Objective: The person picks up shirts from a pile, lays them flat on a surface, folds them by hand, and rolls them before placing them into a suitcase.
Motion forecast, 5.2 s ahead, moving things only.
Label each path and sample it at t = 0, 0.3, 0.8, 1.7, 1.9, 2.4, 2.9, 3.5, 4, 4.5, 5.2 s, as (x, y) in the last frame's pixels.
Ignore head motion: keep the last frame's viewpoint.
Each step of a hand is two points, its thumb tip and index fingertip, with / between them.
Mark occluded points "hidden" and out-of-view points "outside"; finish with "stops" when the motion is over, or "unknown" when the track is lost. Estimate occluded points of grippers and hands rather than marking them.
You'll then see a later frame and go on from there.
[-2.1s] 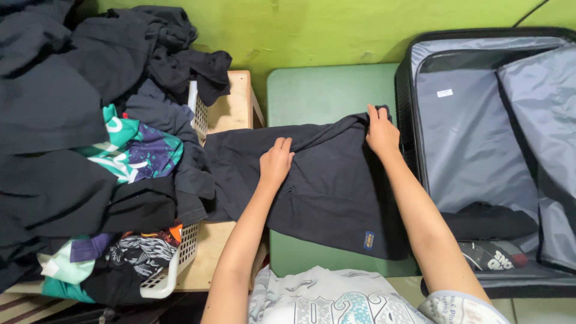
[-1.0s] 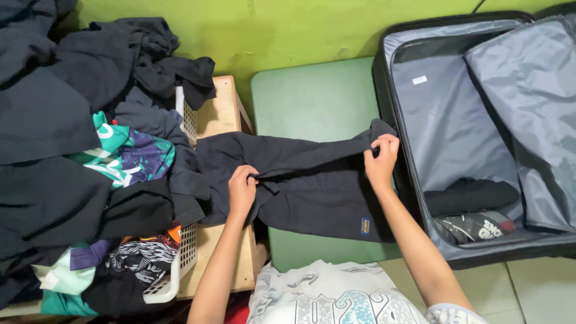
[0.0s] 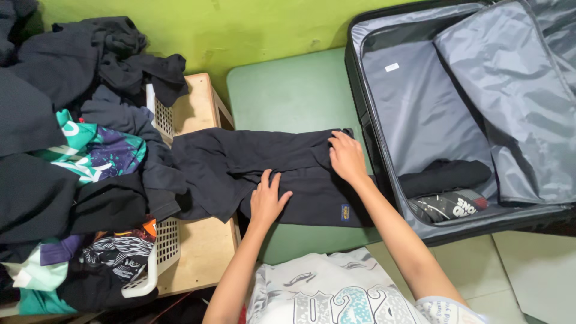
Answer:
black T-shirt with white antler print: (270, 173) (269, 171) (270, 172) (309, 170) (318, 163) (318, 139) (314, 143) (313, 153) (313, 153) (313, 152) (316, 159)
left hand: (290, 193)/(277, 174) (232, 186)/(212, 181) (223, 187)/(195, 186) (286, 112)/(284, 100) (302, 96)/(302, 82) (278, 88)/(284, 70) (316, 180)/(301, 166) (286, 199)/(271, 182) (309, 232)/(301, 220) (325, 237)/(321, 233) (344, 252)/(345, 243)
right hand: (332, 151)/(331, 140) (320, 148)/(319, 128) (321, 146)/(320, 132) (341, 183)/(345, 172) (344, 178)/(347, 166) (350, 176)/(357, 163) (347, 175)/(357, 173) (348, 195)/(361, 187) (360, 211)/(373, 207) (369, 223)/(376, 226) (374, 249)/(377, 244)

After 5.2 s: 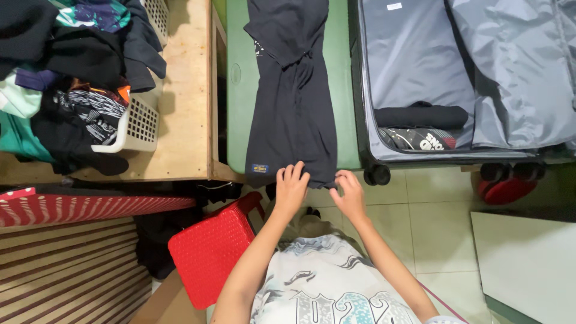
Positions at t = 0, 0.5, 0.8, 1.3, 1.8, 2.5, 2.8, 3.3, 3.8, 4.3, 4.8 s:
black T-shirt with white antler print: (292, 86) (294, 87) (295, 91) (293, 92) (292, 85) (285, 80) (282, 78) (277, 77) (275, 78) (268, 66) (282, 65)
left hand: (305, 185)/(307, 175) (309, 190)/(305, 179) (313, 194)/(316, 186) (298, 205)/(299, 199) (288, 186)/(288, 179) (252, 145)/(243, 132) (249, 143)/(240, 131) (240, 148)/(232, 130) (238, 136)/(229, 124) (243, 100)/(240, 95) (283, 60)/(278, 49)
right hand: (334, 187)/(338, 181) (337, 194)/(342, 188) (342, 197)/(345, 190) (335, 202)/(338, 198) (325, 180)/(327, 176) (273, 112)/(274, 94) (247, 85)/(250, 68) (241, 74)/(246, 59) (251, 68)/(255, 52) (302, 3)/outside (317, 19)/outside

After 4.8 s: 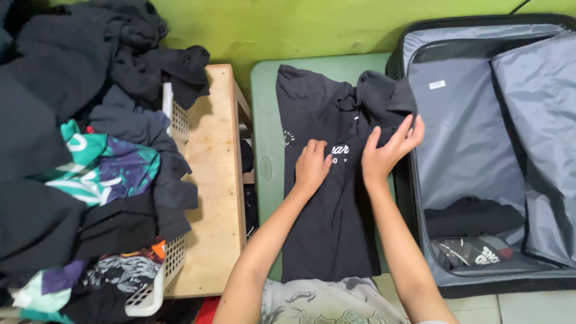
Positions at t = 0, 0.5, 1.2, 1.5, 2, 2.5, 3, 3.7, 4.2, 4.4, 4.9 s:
black T-shirt with white antler print: (333, 171) (335, 167) (332, 170) (328, 172) (326, 169) (328, 165) (332, 163) (332, 162) (331, 163) (331, 162) (333, 156)
left hand: (331, 157)/(325, 144) (352, 136)/(344, 115) (286, 104)/(294, 103) (282, 115)/(285, 112) (303, 118)/(294, 112) (320, 119)/(319, 95) (321, 99)/(330, 82) (304, 74)/(302, 69) (317, 106)/(311, 84) (315, 109)/(311, 86) (298, 100)/(296, 95)
right hand: (377, 129)/(411, 116) (371, 156)/(398, 142) (343, 128)/(344, 117) (336, 111)/(346, 94) (352, 90)/(359, 73) (338, 93)/(337, 97) (346, 109)/(346, 105) (345, 112)/(354, 109) (352, 114)/(358, 117) (373, 108)/(375, 111) (317, 118)/(320, 102)

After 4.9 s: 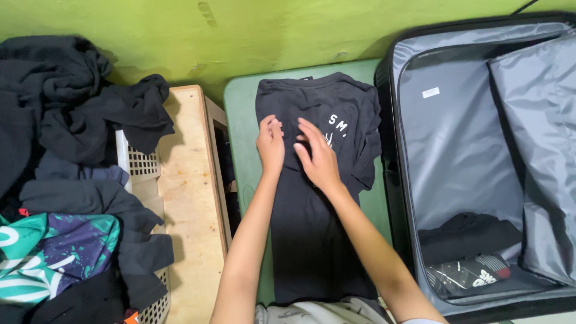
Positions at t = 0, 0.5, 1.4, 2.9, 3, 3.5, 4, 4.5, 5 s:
black T-shirt with white antler print: (318, 186) (321, 189) (317, 191) (310, 186) (311, 187) (312, 192) (312, 197) stops
left hand: (277, 121)/(275, 115) (314, 144)/(312, 133) (281, 136)/(285, 124) (289, 131)/(280, 116) (319, 143)/(308, 117) (306, 176)/(301, 160) (290, 216)/(292, 208) (329, 266)/(322, 260) (342, 299)/(334, 291)
right hand: (297, 150)/(300, 131) (351, 157)/(365, 146) (356, 120)/(351, 110) (306, 150)/(306, 130) (314, 148)/(314, 128) (313, 164)/(329, 143) (328, 193)/(328, 178) (353, 224)/(364, 221) (365, 228)/(373, 226)

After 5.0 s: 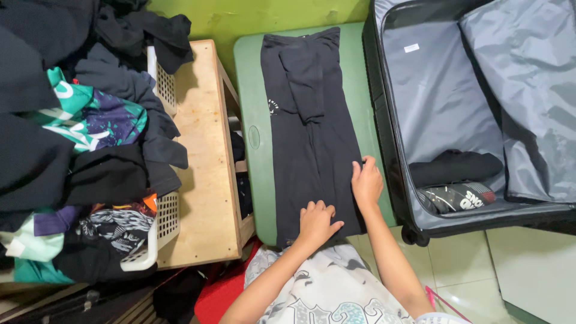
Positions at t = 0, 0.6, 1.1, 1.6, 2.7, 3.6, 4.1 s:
black T-shirt with white antler print: (312, 135) (318, 139) (315, 142) (315, 140) (317, 141) (318, 149) (330, 172)
left hand: (340, 225)/(331, 218) (338, 242)/(331, 240) (335, 244)/(326, 235) (335, 250)/(333, 247) (339, 255)/(330, 245) (298, 248)/(292, 247) (308, 266)/(294, 251)
right hand: (359, 162)/(366, 161) (355, 211)/(365, 212) (371, 211)/(378, 214) (373, 233)/(376, 235) (370, 256)/(364, 249) (375, 252)/(365, 244) (390, 233)/(380, 228)

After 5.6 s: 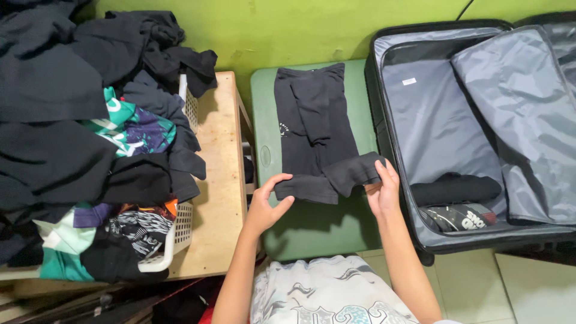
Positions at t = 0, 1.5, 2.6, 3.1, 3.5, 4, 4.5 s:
black T-shirt with white antler print: (320, 153) (313, 107) (304, 83) (304, 90) (305, 96) (303, 90) (303, 90)
left hand: (291, 198)/(289, 177) (290, 121)/(288, 106) (277, 60)/(275, 55) (276, 62)/(276, 61) (273, 60)/(275, 63) (283, 70)/(272, 52) (279, 100)/(277, 91)
right hand: (378, 162)/(371, 157) (375, 99)/(367, 95) (349, 49)/(343, 47) (350, 48)/(339, 51) (347, 52)/(337, 55) (345, 55)/(339, 57) (336, 84)/(334, 83)

